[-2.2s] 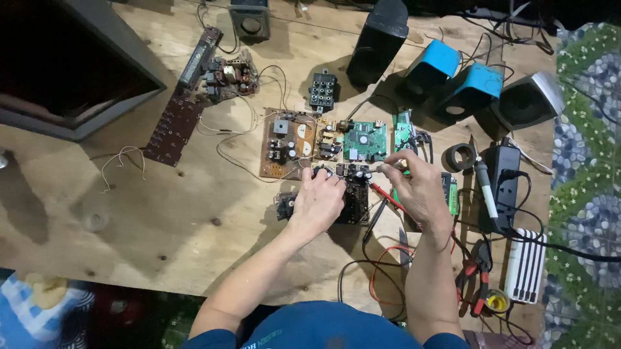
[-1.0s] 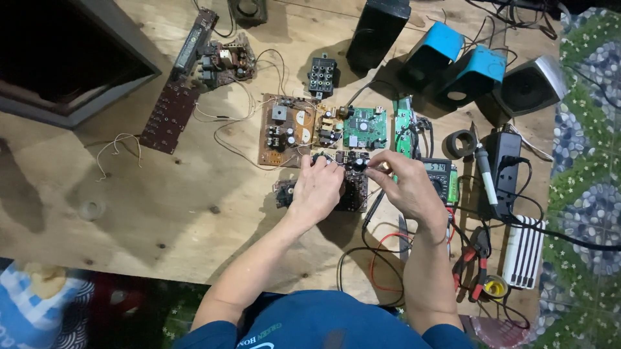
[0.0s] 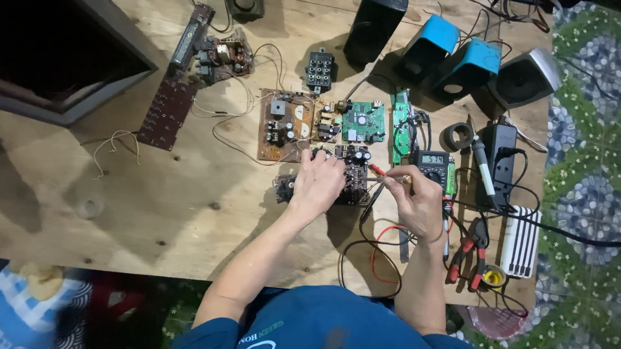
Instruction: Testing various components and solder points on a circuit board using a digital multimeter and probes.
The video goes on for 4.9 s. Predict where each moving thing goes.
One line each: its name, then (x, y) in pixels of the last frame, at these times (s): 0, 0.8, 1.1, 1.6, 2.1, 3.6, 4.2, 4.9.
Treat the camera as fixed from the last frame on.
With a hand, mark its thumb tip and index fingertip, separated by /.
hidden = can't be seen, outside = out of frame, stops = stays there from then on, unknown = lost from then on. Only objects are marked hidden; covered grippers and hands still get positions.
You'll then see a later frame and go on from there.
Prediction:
right hand: (386, 179)/(384, 176) (379, 176)/(379, 169) (377, 174)/(377, 168) (373, 188)/(368, 179) (375, 184)/(372, 173) (378, 185)/(375, 174) (375, 182)/(373, 172) (376, 178)/(375, 167)

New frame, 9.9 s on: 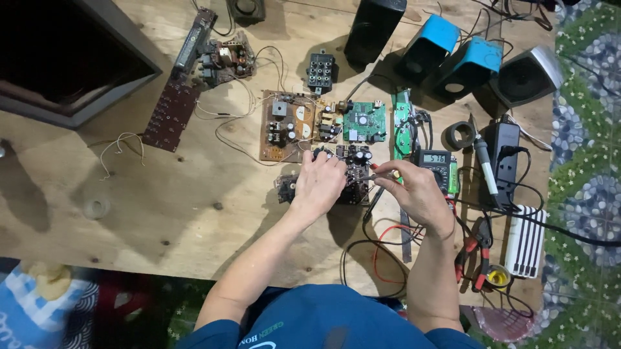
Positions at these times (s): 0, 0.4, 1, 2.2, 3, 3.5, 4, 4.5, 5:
right hand: (374, 181)/(373, 171) (372, 176)/(371, 166) (375, 181)/(374, 171) (374, 184)/(370, 172) (379, 189)/(376, 178) (378, 190)/(373, 178) (376, 187)/(375, 177) (375, 189)/(373, 179) (374, 193)/(370, 183)

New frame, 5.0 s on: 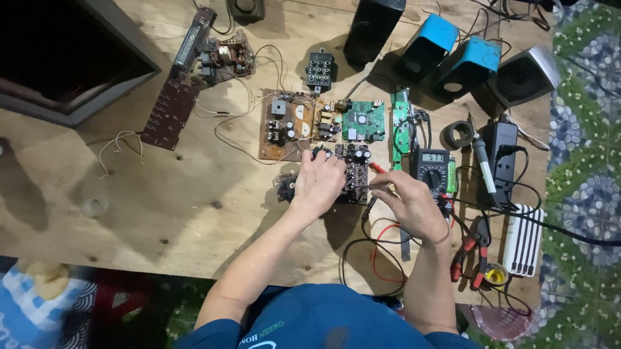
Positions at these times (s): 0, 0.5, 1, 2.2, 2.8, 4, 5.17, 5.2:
right hand: (374, 192)/(369, 183) (374, 188)/(372, 179) (370, 194)/(368, 184) (369, 199)/(367, 189) (372, 194)/(375, 186) (371, 198)/(371, 189) (376, 200)/(376, 195) (374, 201)/(375, 195)

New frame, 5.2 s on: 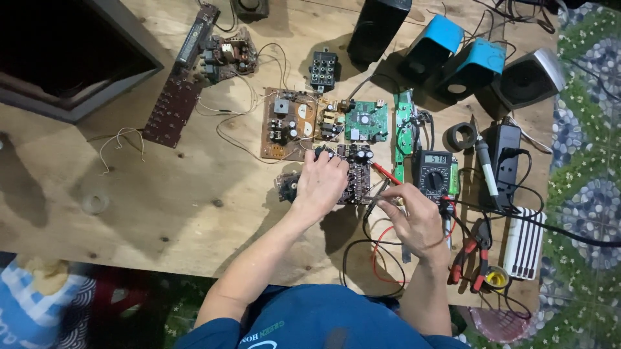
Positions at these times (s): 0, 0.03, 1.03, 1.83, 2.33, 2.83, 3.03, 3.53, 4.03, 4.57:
small metal screwdriver with brass cap: (381, 198) (381, 198) (379, 197) (383, 191) (382, 177) (381, 177) (379, 178) (382, 172) (382, 173) (381, 167)
right hand: (378, 201)/(378, 195) (377, 202)/(377, 196) (376, 203)/(375, 194) (378, 196)/(377, 187) (377, 181)/(379, 172) (375, 181)/(375, 173) (373, 185)/(372, 175) (379, 177)/(381, 168) (377, 179)/(376, 169) (375, 174)/(376, 164)

